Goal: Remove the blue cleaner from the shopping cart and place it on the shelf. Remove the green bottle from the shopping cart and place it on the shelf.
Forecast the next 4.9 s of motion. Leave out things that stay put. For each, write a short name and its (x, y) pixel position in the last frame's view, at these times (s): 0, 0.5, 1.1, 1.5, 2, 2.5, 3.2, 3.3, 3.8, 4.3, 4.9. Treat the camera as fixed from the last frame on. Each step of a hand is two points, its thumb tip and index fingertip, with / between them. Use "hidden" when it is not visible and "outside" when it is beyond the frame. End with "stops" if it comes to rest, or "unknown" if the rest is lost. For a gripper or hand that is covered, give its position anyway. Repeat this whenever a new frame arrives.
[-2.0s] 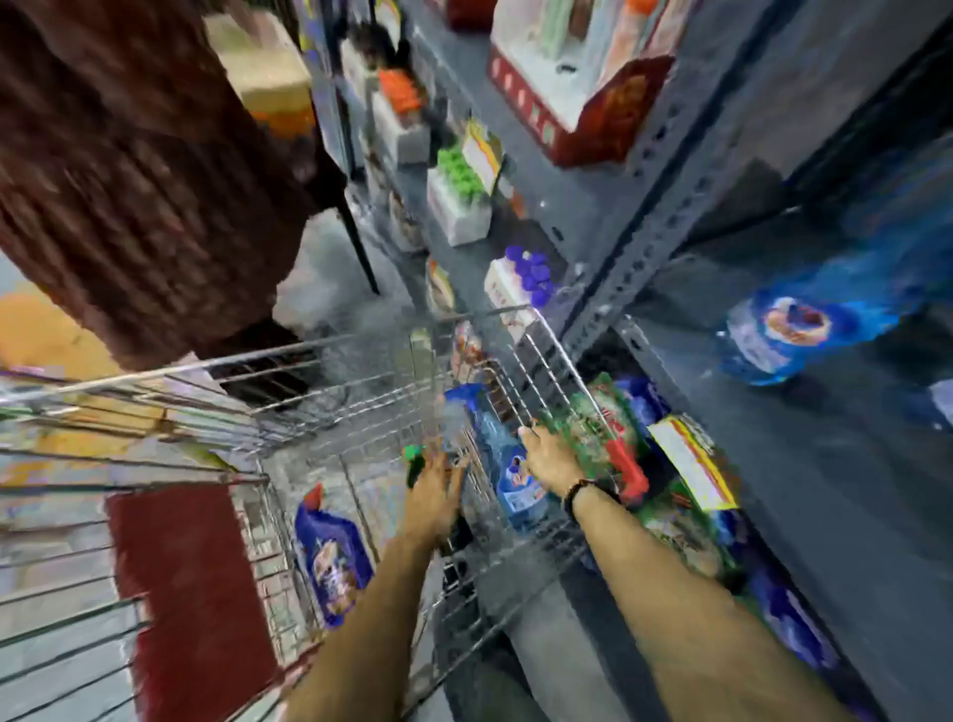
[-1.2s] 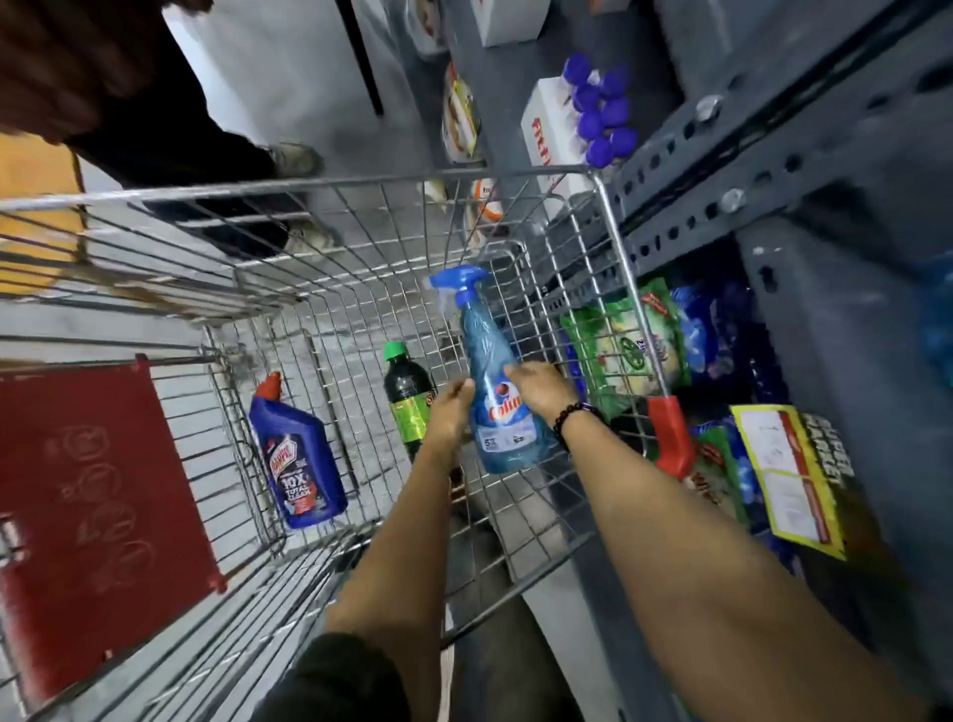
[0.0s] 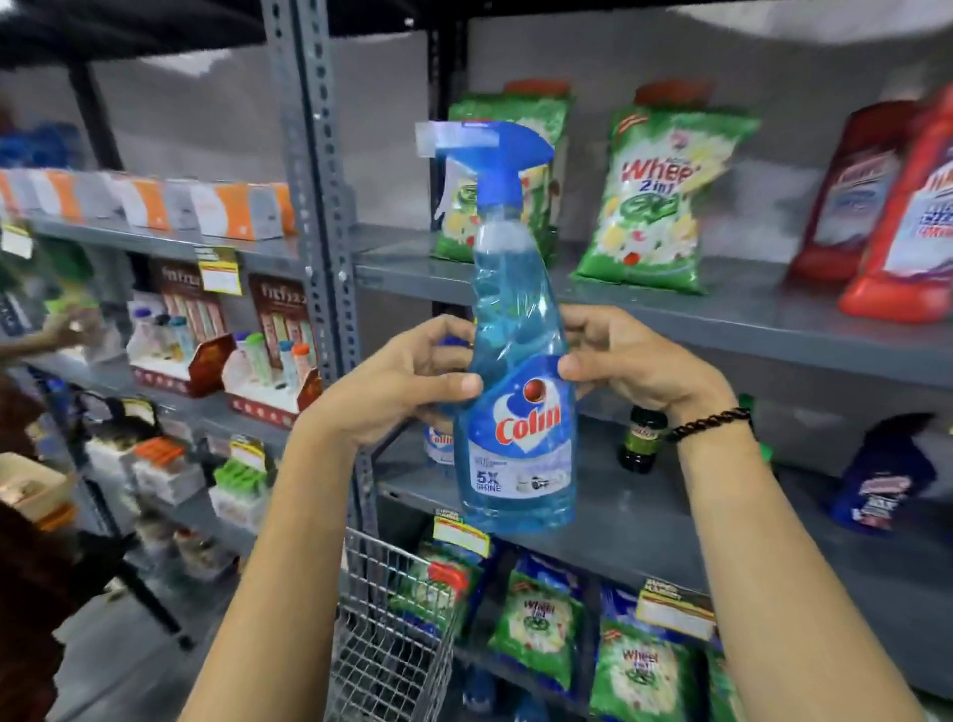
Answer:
blue Colin spray bottle: (514, 357) (545, 461) (540, 431) (542, 423) stops
dark green Sunny bottle: outside outside outside outside outside outside (296, 711) (303, 672) (457, 459) (620, 418) (646, 477)
left hand: (483, 385)/(485, 346) (525, 486)/(526, 452) (525, 447)/(522, 426) (448, 515)/(445, 498) outside outside outside/(292, 714) (284, 678)/(298, 670) (433, 458)/(452, 441) (601, 416)/(611, 403) (628, 483)/(637, 460)
right hand: (557, 361)/(509, 327) (564, 483)/(549, 448) (550, 453)/(549, 427) (522, 505)/(535, 498) (341, 657)/(344, 667) (350, 718)/outside (314, 694)/(309, 692) (325, 658)/(317, 655) (487, 467)/(473, 431) (644, 433)/(632, 390) (662, 504)/(668, 471)

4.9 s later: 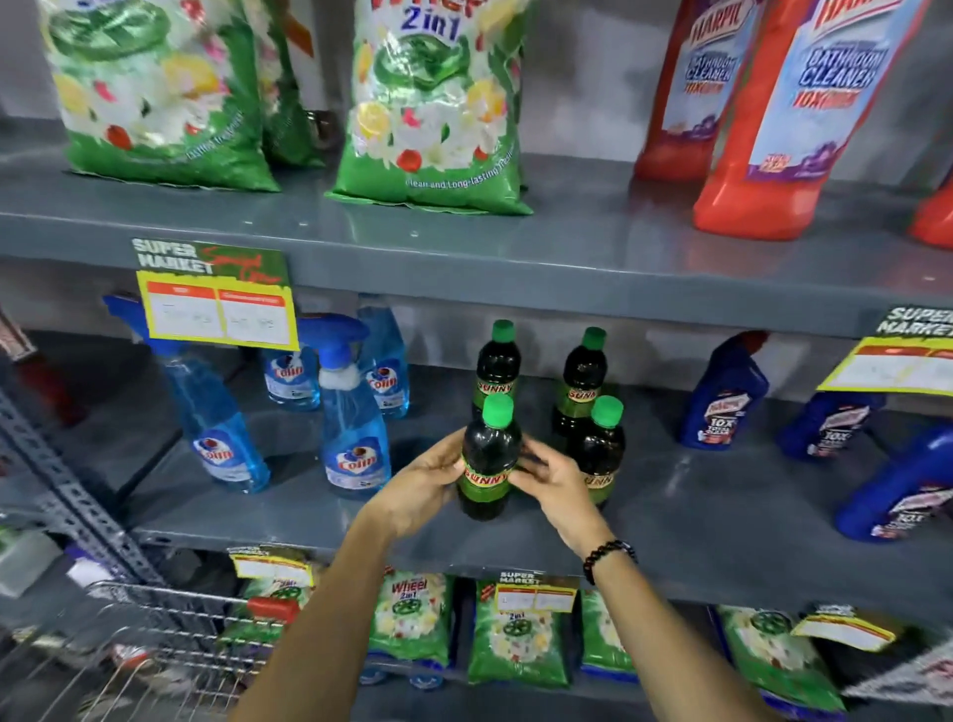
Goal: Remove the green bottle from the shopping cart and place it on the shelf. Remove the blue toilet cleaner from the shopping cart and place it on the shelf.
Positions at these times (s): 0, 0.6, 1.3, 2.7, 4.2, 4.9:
blue Harpic toilet cleaner bottle: outside outside outside outside (717, 553) (796, 471)
left hand: (468, 469)/(480, 434) (464, 475)/(465, 442) outside outside (654, 544)/(670, 488) (753, 479)/(747, 447)
right hand: (511, 483)/(517, 438) (514, 489)/(524, 452) outside outside (740, 570)/(727, 511) (802, 493)/(786, 454)

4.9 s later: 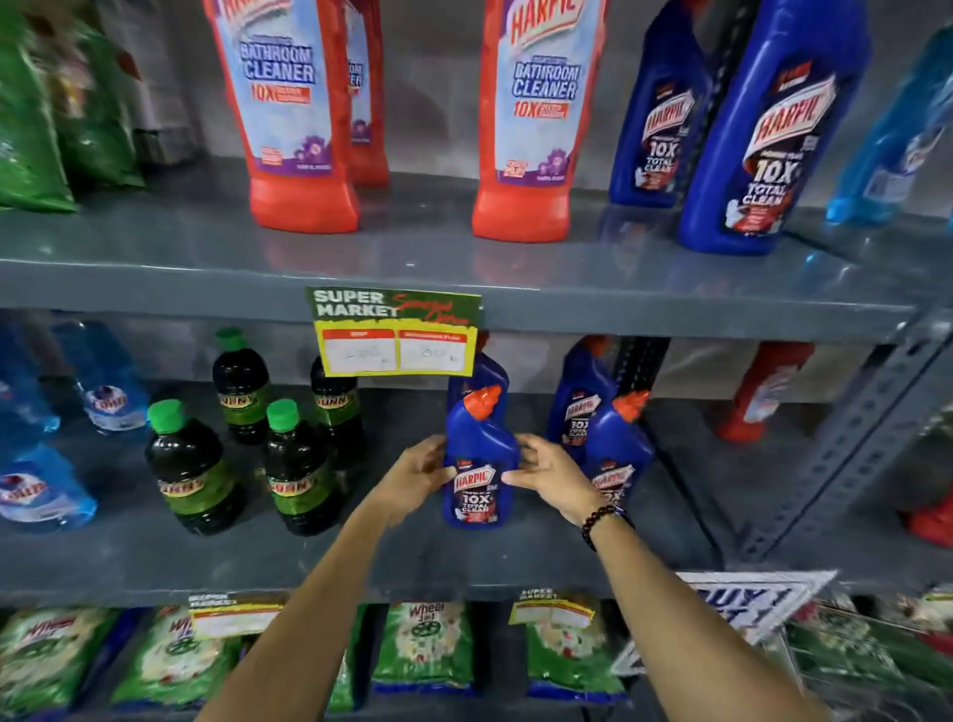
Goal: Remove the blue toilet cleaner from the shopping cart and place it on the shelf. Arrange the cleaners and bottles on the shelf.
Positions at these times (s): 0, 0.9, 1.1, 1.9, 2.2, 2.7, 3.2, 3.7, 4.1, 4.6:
left hand: (453, 473)/(460, 442) (514, 519)/(437, 497) (516, 513)/(437, 501) (513, 512)/(438, 501) (512, 513)/(438, 501) (506, 531)/(422, 504) (291, 579)/(254, 550) (215, 535)/(186, 498) (221, 517)/(196, 489) (220, 514)/(189, 490)
right hand: (503, 482)/(503, 445) (572, 520)/(634, 504) (558, 509)/(628, 492) (554, 505)/(631, 488) (555, 508)/(631, 489) (556, 522)/(645, 505) (396, 555)/(454, 544) (267, 526)/(322, 500) (276, 514)/(322, 497) (279, 509)/(332, 484)

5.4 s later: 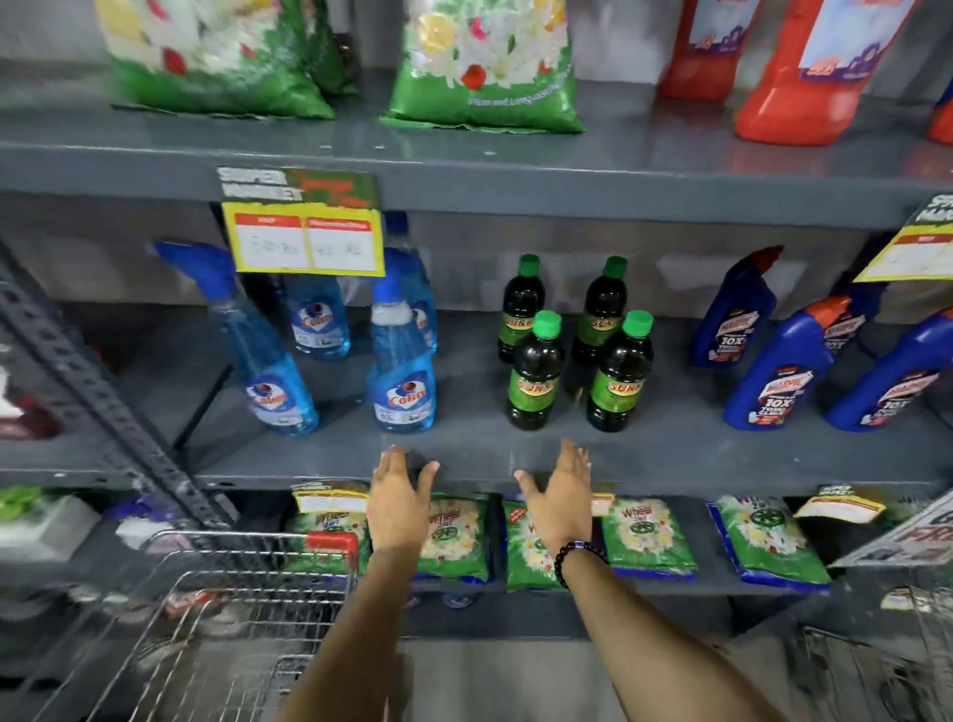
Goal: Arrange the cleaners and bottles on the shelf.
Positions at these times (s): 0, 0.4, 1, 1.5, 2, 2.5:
left hand: (431, 462)/(409, 454) (324, 444)/(248, 430) (317, 419)/(253, 405) stops
right hand: (519, 471)/(568, 439) (406, 438)/(438, 402) (401, 426)/(412, 406) (401, 423)/(415, 403) (395, 425)/(410, 405) (392, 424)/(409, 404)

